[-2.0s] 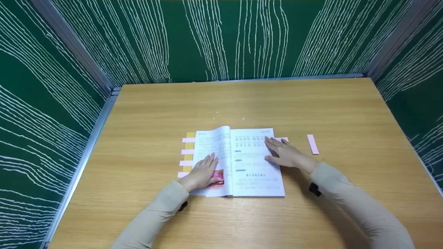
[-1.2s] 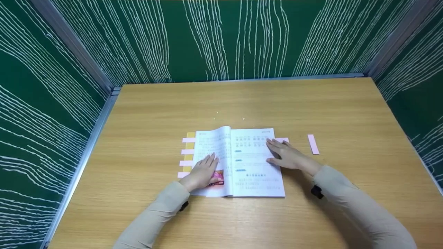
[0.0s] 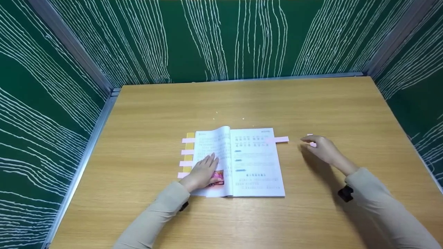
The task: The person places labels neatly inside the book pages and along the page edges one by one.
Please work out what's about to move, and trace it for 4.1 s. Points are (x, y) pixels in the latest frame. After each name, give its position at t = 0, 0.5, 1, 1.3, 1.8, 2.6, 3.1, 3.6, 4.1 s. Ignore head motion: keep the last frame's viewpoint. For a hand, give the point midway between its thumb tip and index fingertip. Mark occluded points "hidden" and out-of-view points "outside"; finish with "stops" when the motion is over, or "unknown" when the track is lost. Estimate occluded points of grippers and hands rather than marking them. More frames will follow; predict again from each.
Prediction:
right hand: (312, 141) (322, 144) (323, 146) (322, 146) (323, 147) (324, 145) (324, 142) (324, 140) (324, 138)

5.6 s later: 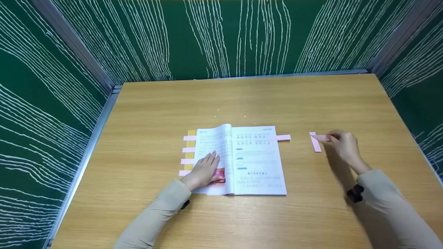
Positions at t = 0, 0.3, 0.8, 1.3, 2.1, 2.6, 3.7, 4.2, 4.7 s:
pink sticky label: (320, 138) (322, 137) (323, 136) (326, 134) (319, 132) (308, 134) (295, 137) (287, 144) (282, 149)
right hand: (336, 135) (338, 134) (341, 133) (344, 132) (337, 132) (331, 133) (315, 138) (307, 144) (301, 148)

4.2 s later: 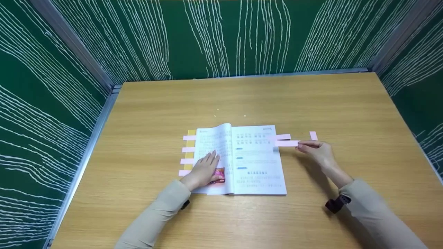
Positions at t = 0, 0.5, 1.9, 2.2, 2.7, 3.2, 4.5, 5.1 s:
pink sticky label: (287, 143) (282, 148) stops
right hand: (307, 143) (301, 147) (301, 149) (303, 148) (293, 153) (284, 160) (278, 161) (277, 160)

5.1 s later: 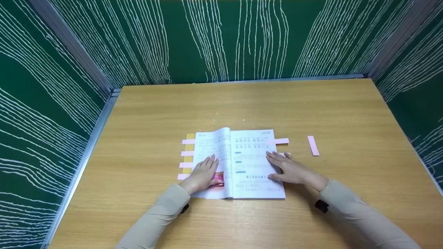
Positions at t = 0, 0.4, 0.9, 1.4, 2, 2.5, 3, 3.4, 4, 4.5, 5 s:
right hand: (276, 164) (276, 165) (281, 165) (290, 161) (305, 154) (313, 150) (322, 148) stops

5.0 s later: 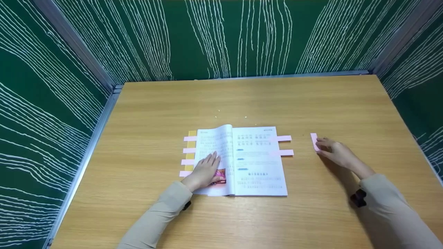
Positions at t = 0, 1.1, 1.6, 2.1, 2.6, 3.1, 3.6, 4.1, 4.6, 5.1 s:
pink sticky label: (315, 142) (315, 140) (317, 139) (319, 137) (320, 135) (322, 134) (318, 134) (314, 133) (309, 134) (303, 137)
right hand: (326, 146) (328, 138) (331, 135) (335, 133) (337, 132) (340, 131) (334, 131) (333, 132) (329, 134) (323, 136)

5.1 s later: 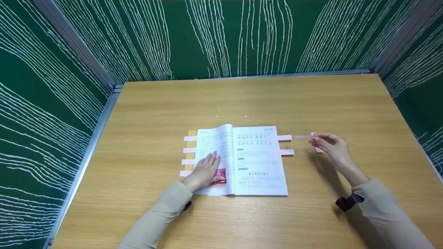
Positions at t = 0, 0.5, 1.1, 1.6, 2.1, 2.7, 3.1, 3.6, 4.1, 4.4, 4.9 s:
pink sticky label: (303, 137) (296, 142) (292, 144) (289, 150) (286, 158) (285, 163) stops
right hand: (324, 136) (317, 142) (314, 146) (308, 150) (305, 154) (303, 159) (303, 160) (302, 161) (303, 160) (304, 157) (298, 161)

